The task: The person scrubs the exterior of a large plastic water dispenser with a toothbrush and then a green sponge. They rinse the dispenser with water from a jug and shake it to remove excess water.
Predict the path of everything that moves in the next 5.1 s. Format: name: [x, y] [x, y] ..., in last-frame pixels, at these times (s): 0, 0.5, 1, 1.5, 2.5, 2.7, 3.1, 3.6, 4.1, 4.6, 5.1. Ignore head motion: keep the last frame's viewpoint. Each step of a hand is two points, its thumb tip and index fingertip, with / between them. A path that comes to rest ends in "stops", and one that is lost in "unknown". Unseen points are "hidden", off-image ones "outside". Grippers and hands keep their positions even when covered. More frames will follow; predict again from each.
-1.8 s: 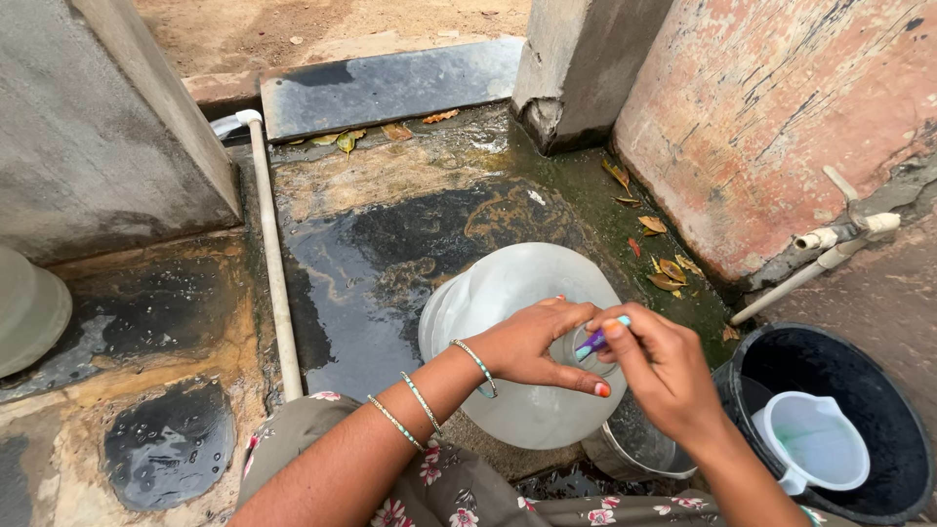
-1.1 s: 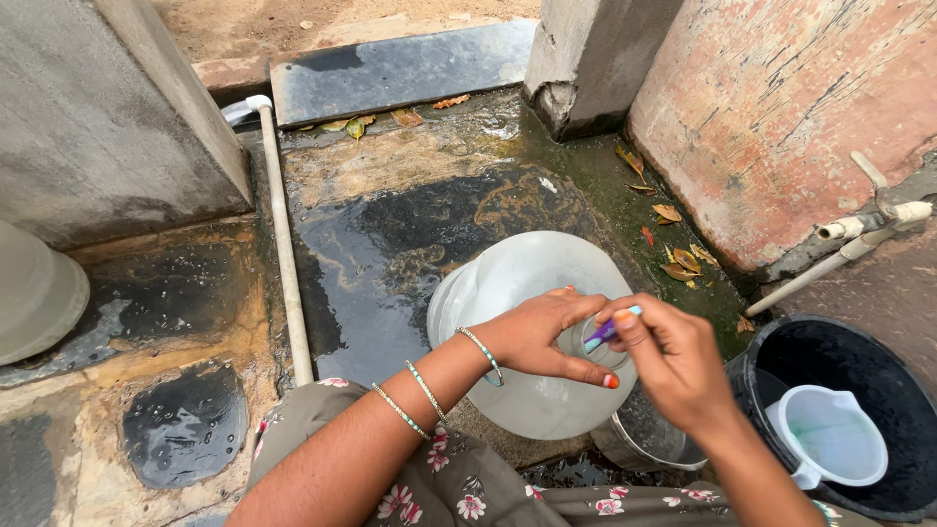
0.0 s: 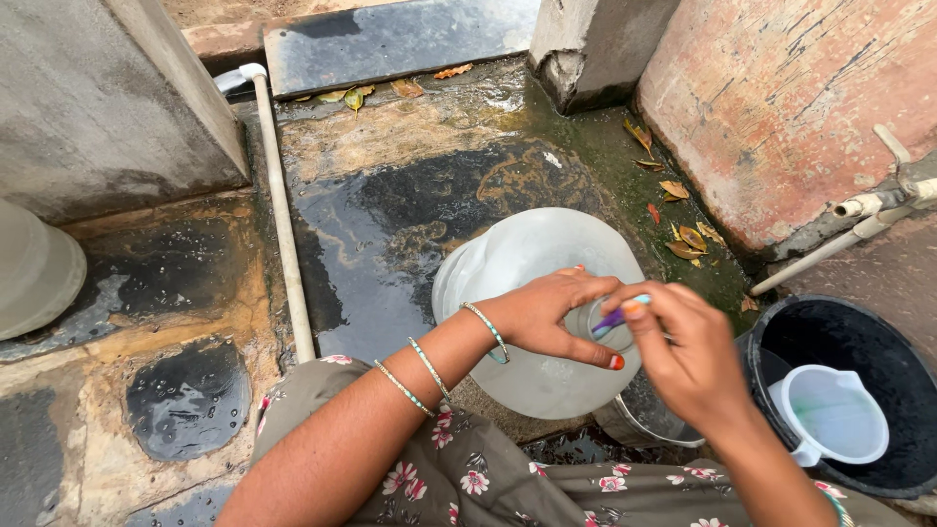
purple and teal toothbrush: [616, 318] [641, 317] [682, 327] [708, 324] [598, 316] [596, 315] [600, 313] [596, 320] [616, 323] [665, 337] [645, 316]
left hand: [611, 371]/[618, 315] [605, 365]/[627, 305] [606, 360]/[623, 302] [603, 355]/[620, 299] [595, 357]/[613, 308] [592, 358]/[612, 309] [585, 352]/[606, 299] [589, 360]/[611, 311] [594, 361]/[614, 308] [592, 359]/[613, 307] [591, 352]/[611, 301]
right hand: [631, 301]/[618, 305] [672, 306]/[648, 302] [718, 310]/[690, 301] [776, 308]/[735, 297] [612, 307]/[599, 299] [609, 304]/[596, 304] [618, 301]/[602, 301] [607, 309]/[595, 310] [644, 315]/[624, 314] [707, 318]/[673, 318] [685, 299]/[656, 297]

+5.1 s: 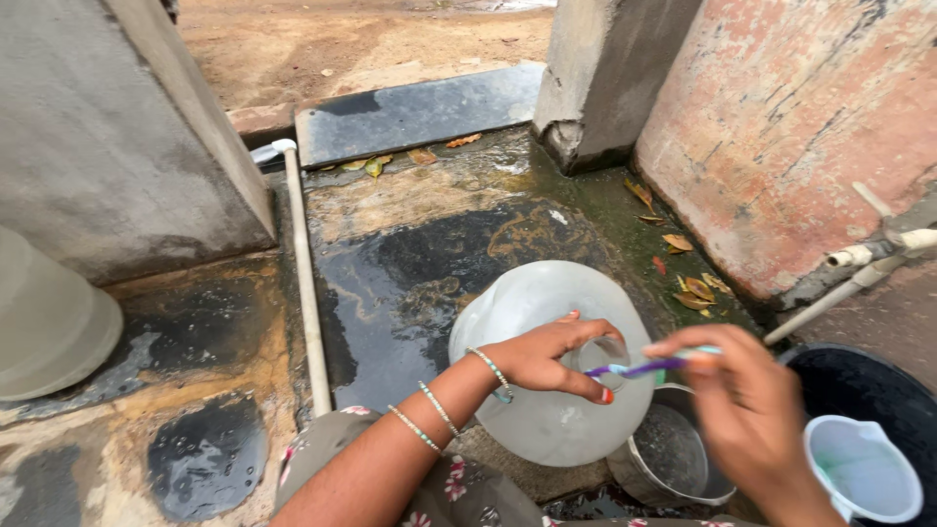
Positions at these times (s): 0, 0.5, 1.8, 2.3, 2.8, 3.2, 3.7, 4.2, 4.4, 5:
purple and teal toothbrush: [651, 365] [604, 336] [661, 365] [608, 351] [608, 351] [629, 354] [691, 363] [663, 357] [668, 354] [632, 337]
left hand: [604, 403]/[621, 351] [594, 354]/[583, 300] [615, 416]/[620, 359] [604, 414]/[614, 352] [615, 400]/[613, 337] [602, 395]/[612, 336] [603, 400]/[621, 341] [610, 409]/[631, 354] [613, 393]/[632, 342] [613, 373]/[608, 290]
right hand: [688, 347]/[661, 346] [623, 325]/[608, 328] [748, 344]/[713, 344] [654, 327]/[631, 333] [633, 332]/[614, 333] [678, 340]/[653, 342] [769, 331]/[729, 341] [718, 331]/[695, 333] [724, 330]/[696, 337] [659, 316]/[642, 325]

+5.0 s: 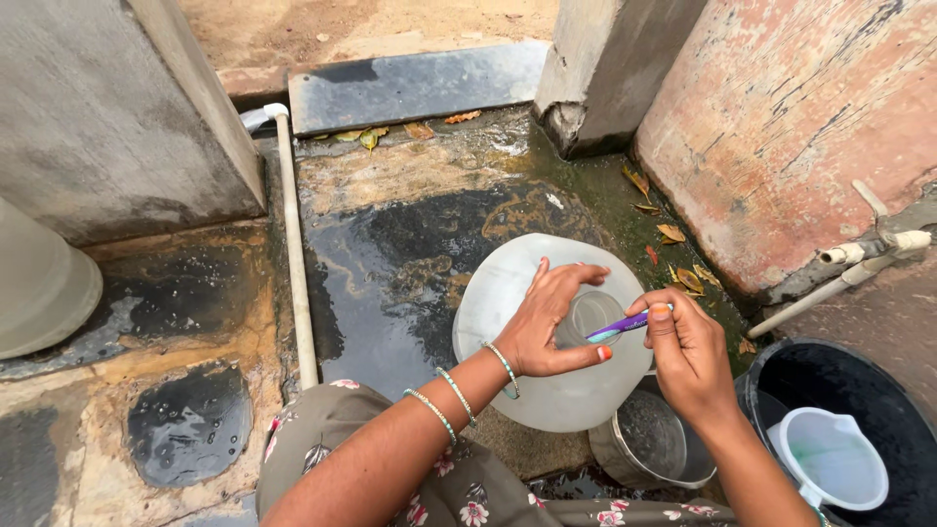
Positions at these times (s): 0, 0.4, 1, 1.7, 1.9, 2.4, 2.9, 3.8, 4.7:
purple and teal toothbrush: [625, 324] [626, 323] [676, 325] [686, 342] [630, 336] [689, 349] [708, 349] [642, 345] [723, 360]
left hand: [603, 358]/[603, 276] [596, 357]/[587, 258] [612, 369]/[618, 311] [611, 378]/[625, 325] [615, 385]/[629, 321] [611, 385]/[624, 330] [614, 392]/[628, 338] [609, 398]/[608, 343] [608, 391]/[623, 337]
right hand: [653, 304]/[635, 312] [645, 301]/[628, 311] [729, 316]/[697, 315] [755, 330]/[711, 333] [648, 323]/[630, 326] [731, 330]/[692, 325] [749, 337]/[714, 336] [628, 326]/[613, 337] [766, 345]/[714, 354]

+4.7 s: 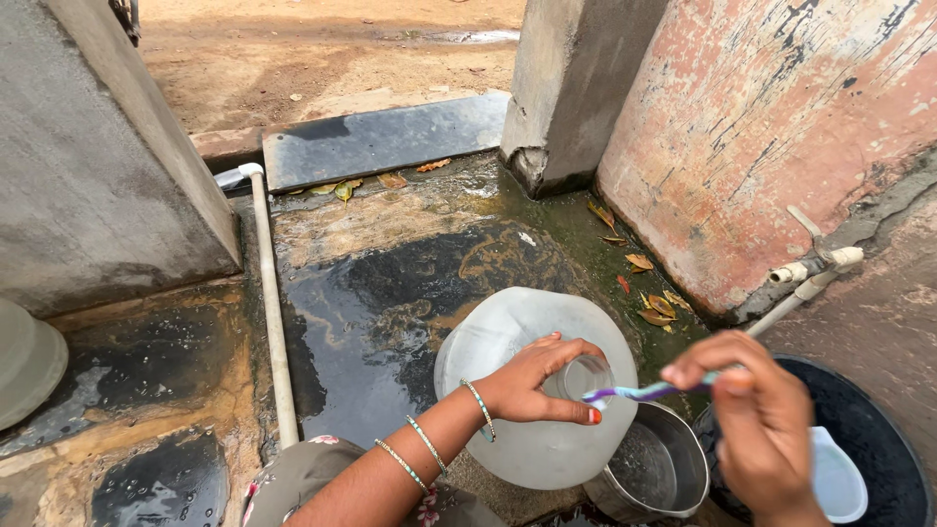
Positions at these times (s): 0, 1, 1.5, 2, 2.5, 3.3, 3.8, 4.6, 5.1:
large translucent plastic water dispenser bottle: [534, 382] [528, 385] [521, 383] [511, 351] [500, 317] [507, 304] [508, 325] [468, 336] [457, 337]
purple and teal toothbrush: [651, 389] [612, 393] [645, 375] [720, 343] [624, 437] [637, 424] stops
green scrubbing sponge: hidden hidden hidden [616, 379] [616, 379] [609, 370] [619, 266] [488, 343] [485, 342]
left hand: [591, 424]/[601, 368] [586, 431]/[581, 384] [566, 442]/[573, 394] [540, 375]/[545, 332] [549, 303]/[543, 272] [531, 335]/[530, 303] [554, 319]/[550, 287] [517, 294]/[488, 285] [459, 291]/[450, 288]
right hand: [726, 366]/[683, 379] [584, 365]/[582, 382] [573, 364]/[572, 381] [766, 333]/[749, 339] [628, 452]/[623, 456] [601, 397]/[608, 398] [642, 282]/[646, 277] [519, 300]/[530, 266] [509, 312]/[510, 285]

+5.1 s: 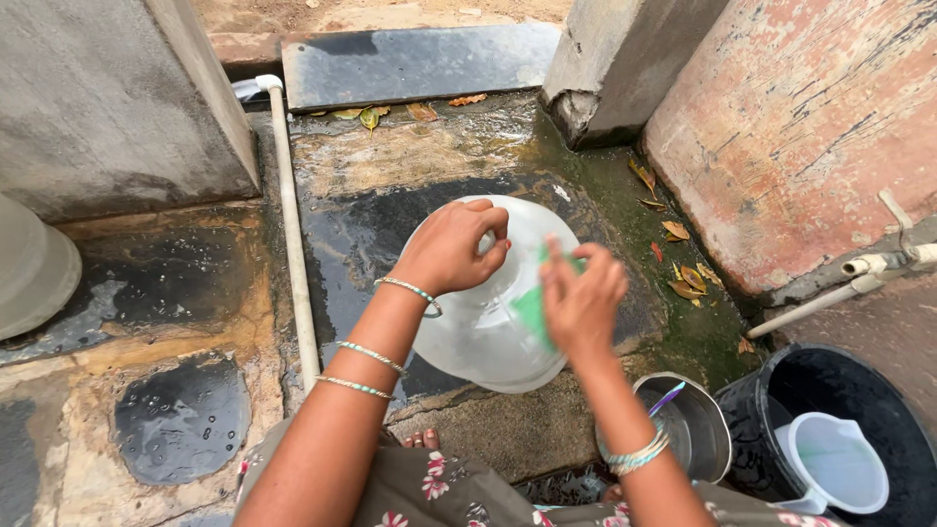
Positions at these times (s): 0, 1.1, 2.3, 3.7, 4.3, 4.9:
large translucent plastic water dispenser bottle: [495, 293] [497, 290] [501, 277] [462, 286] [466, 283] [493, 297]
green scrubbing sponge: [540, 307] [591, 266] [537, 285] [543, 238] [546, 259] [549, 281]
left hand: [502, 245]/[492, 241] [503, 211]/[490, 217] [501, 205]/[491, 202] [433, 231]/[412, 219] [417, 213]/[406, 206] [429, 200]/[421, 190]
right hand: [547, 271]/[550, 243] [590, 305]/[597, 270] [497, 338]/[532, 281] [587, 302]/[547, 247] [605, 362]/[554, 371] [587, 310]/[565, 261]

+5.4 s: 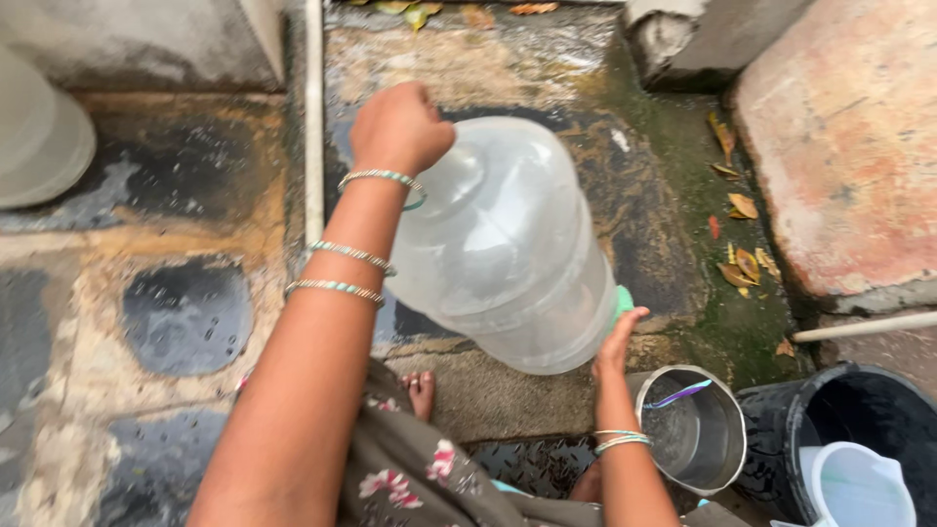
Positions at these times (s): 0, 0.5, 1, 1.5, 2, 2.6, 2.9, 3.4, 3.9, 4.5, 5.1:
large translucent plastic water dispenser bottle: [501, 246] [494, 233] [505, 236] [504, 250] [516, 247] [532, 245] [541, 250] [551, 246] [540, 237] [531, 235] [518, 220]
green scrubbing sponge: [622, 303] [561, 249] [593, 265] [615, 276] [610, 250] [585, 221] [587, 172] [553, 243] [630, 205] [581, 227] [596, 247]
left hand: [433, 127]/[428, 120] [417, 123]/[396, 118] [452, 123]/[426, 114] [445, 134]/[426, 118] [455, 126]/[443, 107] [487, 116]/[451, 103] [534, 132]/[498, 112] [545, 127]/[524, 112] [517, 124]/[498, 107] [511, 128]/[492, 110] [465, 114]/[441, 103]
right hand: [648, 310]/[621, 288] [529, 317]/[564, 258] [645, 340]/[583, 320] [649, 285]/[617, 265] [588, 287]/[608, 251] [562, 309]/[577, 233] [601, 222]/[576, 176] [457, 297]/[501, 226] [640, 249]/[640, 185] [584, 284]/[594, 220] [588, 312]/[594, 251]

